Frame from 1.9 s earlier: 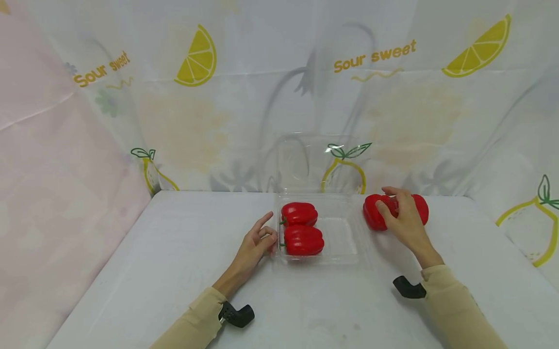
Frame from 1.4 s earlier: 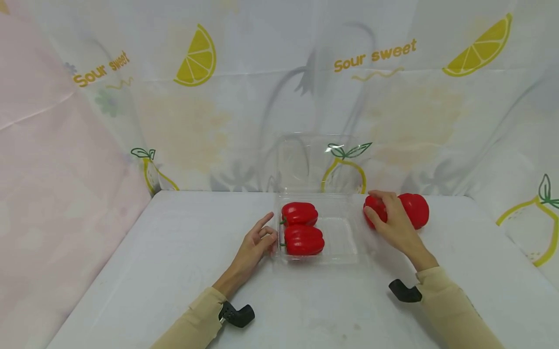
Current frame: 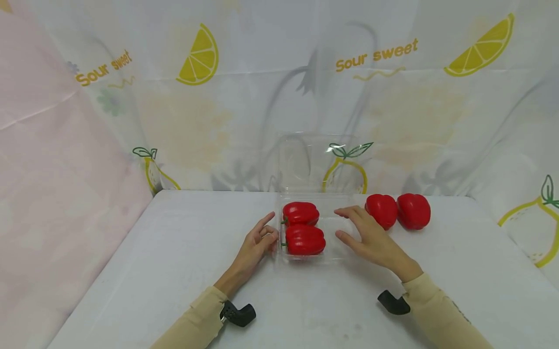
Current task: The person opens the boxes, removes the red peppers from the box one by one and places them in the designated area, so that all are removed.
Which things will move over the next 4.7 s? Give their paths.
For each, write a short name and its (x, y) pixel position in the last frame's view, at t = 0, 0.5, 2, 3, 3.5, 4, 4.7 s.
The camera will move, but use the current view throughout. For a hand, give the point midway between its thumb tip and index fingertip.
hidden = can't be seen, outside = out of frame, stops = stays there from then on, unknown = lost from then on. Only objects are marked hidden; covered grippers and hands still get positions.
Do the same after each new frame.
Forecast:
red bell pepper: (306, 240) (306, 240) (306, 237) (311, 232) (318, 229) (328, 225) (341, 223)
right hand: (331, 227) (322, 233) (310, 237) (318, 230) (325, 228) (335, 227) (347, 225)

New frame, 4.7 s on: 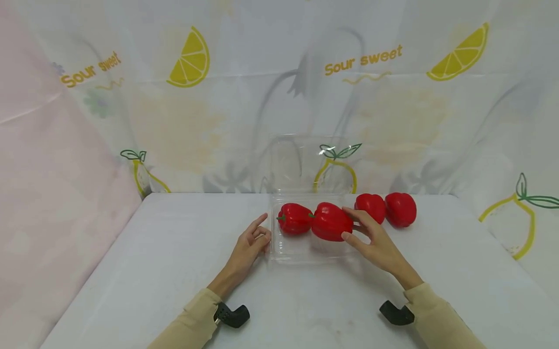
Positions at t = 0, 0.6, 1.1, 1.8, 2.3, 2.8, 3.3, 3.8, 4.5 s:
red bell pepper: (332, 222) (342, 223) (350, 224) (367, 223) (381, 227) (388, 231) (389, 234) (389, 237) (382, 239)
right hand: (339, 224) (349, 226) (358, 227) (374, 227) (389, 231) (396, 235) (396, 236) (393, 238) (389, 243)

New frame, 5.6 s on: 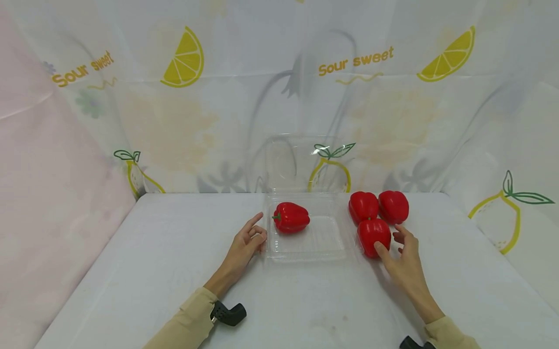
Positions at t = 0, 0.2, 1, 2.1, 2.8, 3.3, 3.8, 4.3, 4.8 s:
right hand: (381, 236) (382, 232) (356, 223) (322, 219) (301, 219) (286, 220) (279, 220) stops

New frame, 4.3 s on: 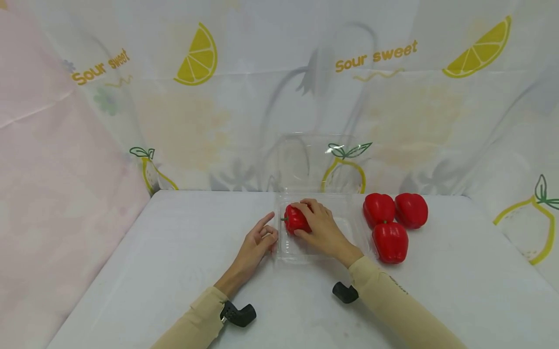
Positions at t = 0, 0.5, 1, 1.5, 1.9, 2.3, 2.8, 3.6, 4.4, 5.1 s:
red bell pepper: (300, 219) (302, 219) (304, 217) (311, 218) (317, 218) (323, 218) (333, 217) (347, 214) (363, 212) (379, 212)
right hand: (289, 219) (290, 219) (293, 217) (301, 217) (308, 218) (314, 217) (325, 214) (344, 207) (363, 202) (379, 201)

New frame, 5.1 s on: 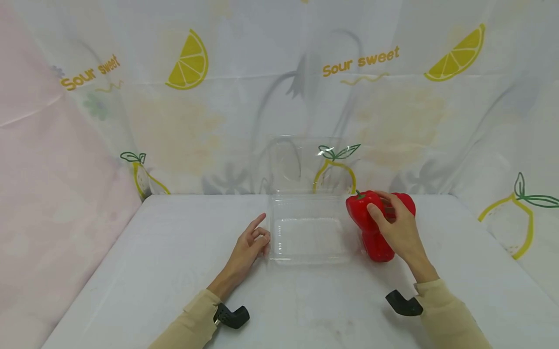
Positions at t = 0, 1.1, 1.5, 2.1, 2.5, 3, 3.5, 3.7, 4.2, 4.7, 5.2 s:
red bell pepper: (368, 211) (389, 214) (399, 213) (413, 215) (417, 218) (418, 224) (416, 229) (415, 232) (414, 235) stops
right hand: (368, 201) (391, 201) (405, 200) (420, 201) (422, 204) (421, 210) (418, 217) (418, 219) (418, 223) stops

